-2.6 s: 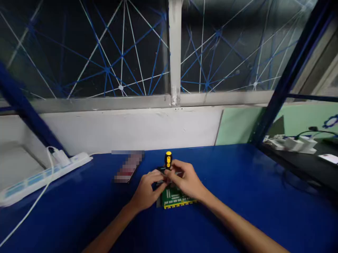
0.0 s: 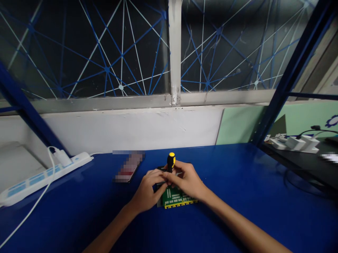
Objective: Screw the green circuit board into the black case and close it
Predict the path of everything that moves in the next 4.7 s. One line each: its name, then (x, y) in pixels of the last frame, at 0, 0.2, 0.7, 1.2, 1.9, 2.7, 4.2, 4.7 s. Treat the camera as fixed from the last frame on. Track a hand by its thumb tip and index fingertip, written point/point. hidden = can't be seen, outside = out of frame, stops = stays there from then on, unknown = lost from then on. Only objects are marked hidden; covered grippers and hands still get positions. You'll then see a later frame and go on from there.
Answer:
black and yellow screwdriver: (171, 164) (169, 165) (169, 164) (170, 163) (217, 162) (217, 171) (211, 166) (211, 166)
green circuit board with yellow ports: (178, 195) (178, 195) (178, 195) (178, 195) (178, 195) (178, 195) (180, 190) (182, 178)
left hand: (167, 182)/(171, 186) (168, 182)/(170, 185) (168, 182)/(172, 183) (167, 186)/(171, 186) (191, 173)/(193, 177) (187, 182)/(186, 180) (170, 204)/(173, 184) (170, 191)/(171, 168)
right hand: (164, 174)/(164, 173) (165, 173)/(166, 174) (164, 173)/(167, 178) (168, 168)/(167, 171) (209, 162)/(216, 169) (206, 168)/(216, 172) (195, 205)/(190, 180) (196, 188)/(194, 168)

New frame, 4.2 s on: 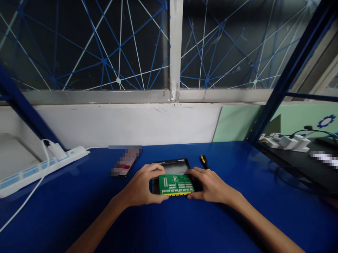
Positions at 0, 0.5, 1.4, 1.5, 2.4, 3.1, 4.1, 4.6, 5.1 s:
green circuit board with yellow ports: (176, 185) (178, 173) (177, 167) (177, 167) (175, 171) stops
left hand: (166, 197)/(169, 179) (166, 185)/(168, 163) (166, 178)/(163, 158) (165, 178)/(163, 157) (163, 166)/(155, 189) (162, 166)/(154, 189) (162, 164)/(158, 185) (161, 163)/(158, 184) (163, 166)/(159, 190)
right hand: (189, 198)/(186, 176) (191, 183)/(190, 163) (191, 177)/(192, 158) (191, 177)/(191, 156) (197, 161)/(201, 179) (193, 168)/(186, 167) (193, 167)/(193, 183) (193, 167)/(193, 182) (194, 164)/(197, 178)

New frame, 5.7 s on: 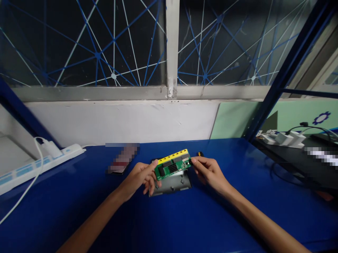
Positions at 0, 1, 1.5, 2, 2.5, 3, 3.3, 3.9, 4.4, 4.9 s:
black and yellow screwdriver: (201, 155) (201, 155) (201, 155) (201, 155) (201, 155) (201, 155) (203, 161) (209, 153) (205, 150) (205, 151)
green circuit board with yellow ports: (173, 164) (174, 172) (173, 183) stops
left hand: (160, 162)/(160, 184) (161, 181)/(164, 168) (160, 203)/(161, 176) (160, 208)/(163, 178) (159, 206)/(164, 180) (161, 206)/(164, 179) (163, 204)/(164, 179) (166, 196)/(166, 175) (167, 196)/(166, 177) (168, 199)/(167, 179)
right hand: (192, 159)/(196, 171) (186, 172)/(185, 166) (186, 191)/(182, 171) (187, 192)/(182, 173) (186, 193)/(182, 173) (187, 186)/(187, 168) (199, 159)/(200, 155) (206, 149)/(207, 144) stops

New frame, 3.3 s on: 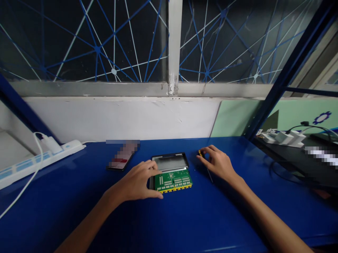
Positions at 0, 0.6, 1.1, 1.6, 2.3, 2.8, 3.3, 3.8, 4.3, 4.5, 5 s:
black and yellow screwdriver: (204, 158) (209, 150) (207, 147) (206, 147) (192, 155) (187, 156) (188, 157) (188, 157) (178, 151) (175, 151) (175, 158)
left hand: (163, 200)/(164, 176) (166, 192)/(166, 171) (167, 192)/(166, 174) (168, 195)/(167, 175) (177, 187)/(178, 181) (176, 184)/(176, 188) (176, 183)/(175, 190) (174, 182)/(174, 189) (173, 177)/(171, 183) (173, 174)/(173, 181) (173, 179)/(177, 181)
right hand: (199, 156)/(201, 153) (206, 146)/(207, 142) (205, 147)/(207, 141) (205, 147)/(207, 142) (198, 153)/(199, 153) (195, 156)/(196, 155) (195, 157)/(196, 156) (194, 159)/(196, 157) (181, 156)/(182, 148) (176, 157)/(177, 146) (175, 166)/(173, 154)

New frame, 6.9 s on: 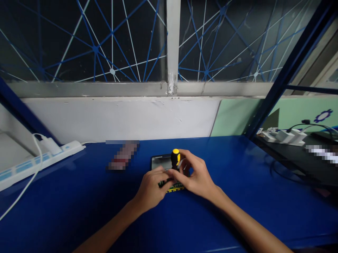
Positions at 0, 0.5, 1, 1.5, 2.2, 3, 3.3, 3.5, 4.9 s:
right hand: (171, 172)/(173, 153) (171, 170)/(173, 156) (173, 170)/(173, 161) (170, 173)/(172, 165) (170, 174)/(171, 154) stops

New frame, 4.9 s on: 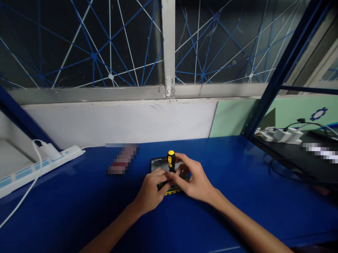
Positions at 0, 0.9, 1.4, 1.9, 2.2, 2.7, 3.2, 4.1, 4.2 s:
black and yellow screwdriver: (172, 163) (172, 163) (180, 158) (204, 143) (203, 144) (201, 146) (199, 146) (185, 154) (185, 154)
left hand: (173, 180)/(176, 185) (172, 180)/(177, 185) (173, 179)/(177, 177) (173, 180)/(177, 178) (172, 179)/(177, 180) (173, 180)/(176, 181) (173, 180)/(176, 180) (174, 182)/(174, 185) (174, 181)/(173, 184)
right hand: (172, 175)/(169, 157) (173, 174)/(169, 160) (178, 166)/(179, 157) (201, 144)/(203, 145) (201, 146)/(202, 146) (200, 148)/(200, 148) (196, 147)/(198, 147) (182, 158)/(183, 153) (182, 159)/(183, 154)

